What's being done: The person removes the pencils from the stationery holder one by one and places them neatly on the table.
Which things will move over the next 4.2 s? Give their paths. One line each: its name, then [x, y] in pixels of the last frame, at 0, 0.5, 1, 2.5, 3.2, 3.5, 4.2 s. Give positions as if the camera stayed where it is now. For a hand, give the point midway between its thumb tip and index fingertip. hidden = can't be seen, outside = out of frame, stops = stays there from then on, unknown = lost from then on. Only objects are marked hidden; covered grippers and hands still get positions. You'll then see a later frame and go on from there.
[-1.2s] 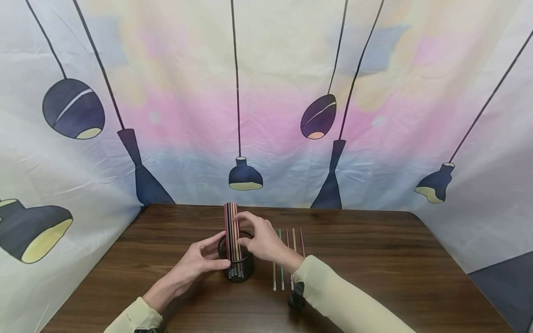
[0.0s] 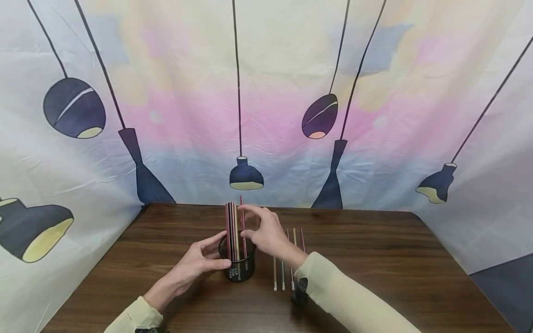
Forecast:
red pencil with eraser: [243, 233] [244, 228] [246, 217] [306, 233] [317, 253] [316, 255] [314, 258]
right hand: [231, 221] [232, 214] [235, 203] [296, 216] [308, 239] [305, 243] [301, 246]

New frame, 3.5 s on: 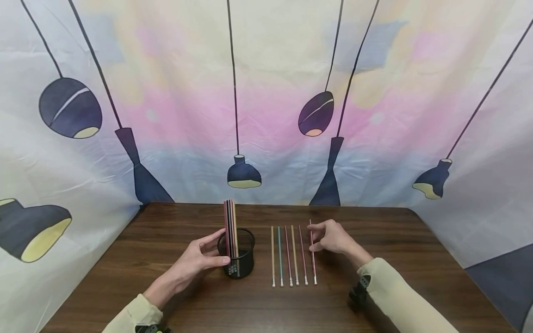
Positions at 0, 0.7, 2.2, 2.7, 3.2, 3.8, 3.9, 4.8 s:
red pencil with eraser: [313, 252] [308, 252] [308, 254] [302, 237] stops
right hand: [303, 240] [299, 243] [299, 246] [297, 239] [277, 234] [251, 228] [246, 228] [227, 227]

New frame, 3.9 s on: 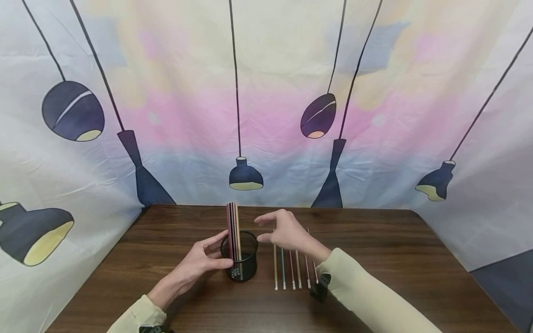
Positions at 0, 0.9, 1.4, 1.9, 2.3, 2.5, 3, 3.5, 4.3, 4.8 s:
yellow pencil with eraser: hidden [238, 237] [239, 237] [240, 238] [239, 239] [239, 239] [242, 238] [244, 234] [245, 222] [252, 207]
right hand: [248, 231] [229, 230] [229, 232] [229, 233] [228, 230] [228, 230] [229, 228] [232, 223] [234, 209] [242, 193]

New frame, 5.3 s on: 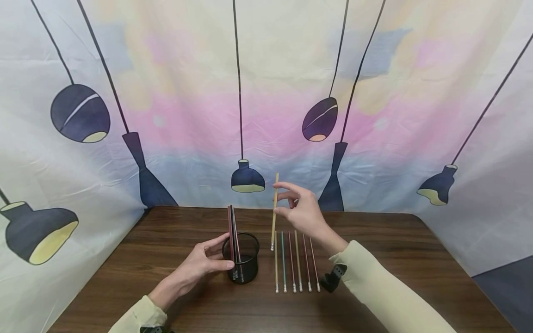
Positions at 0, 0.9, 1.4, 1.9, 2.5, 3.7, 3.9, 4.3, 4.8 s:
yellow pencil with eraser: [275, 213] [322, 235] [327, 251] [322, 256] [323, 258] [319, 261] [321, 253] stops
right hand: [266, 197] [310, 223] [317, 238] [312, 245] [310, 248] [309, 246] [310, 243] [301, 236] [271, 235]

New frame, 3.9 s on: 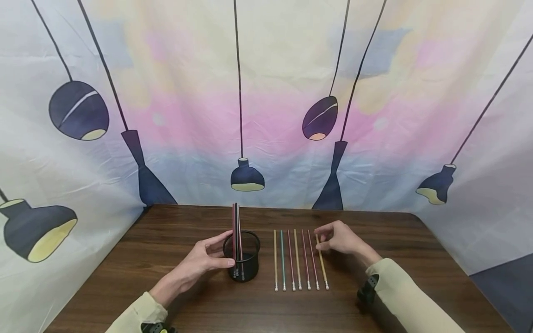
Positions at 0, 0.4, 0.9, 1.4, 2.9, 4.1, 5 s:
red pencil with eraser: hidden hidden hidden hidden [242, 239] [243, 240] [247, 228]
right hand: [309, 242] [300, 235] [271, 233] [246, 229] [230, 231] [230, 227] [235, 211]

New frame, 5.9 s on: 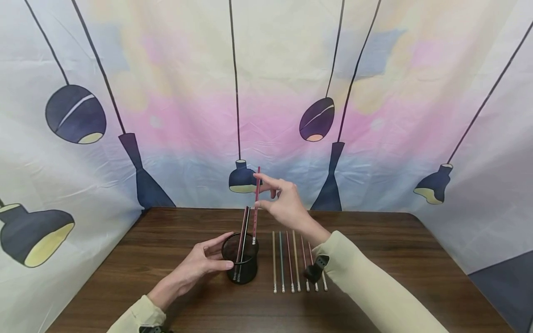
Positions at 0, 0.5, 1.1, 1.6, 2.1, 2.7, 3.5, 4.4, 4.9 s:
red pencil with eraser: [257, 206] [279, 211] [306, 226] [324, 238] [333, 253] [332, 258] stops
right hand: [246, 189] [269, 193] [296, 209] [314, 220] [320, 236] [320, 243] [316, 247] stops

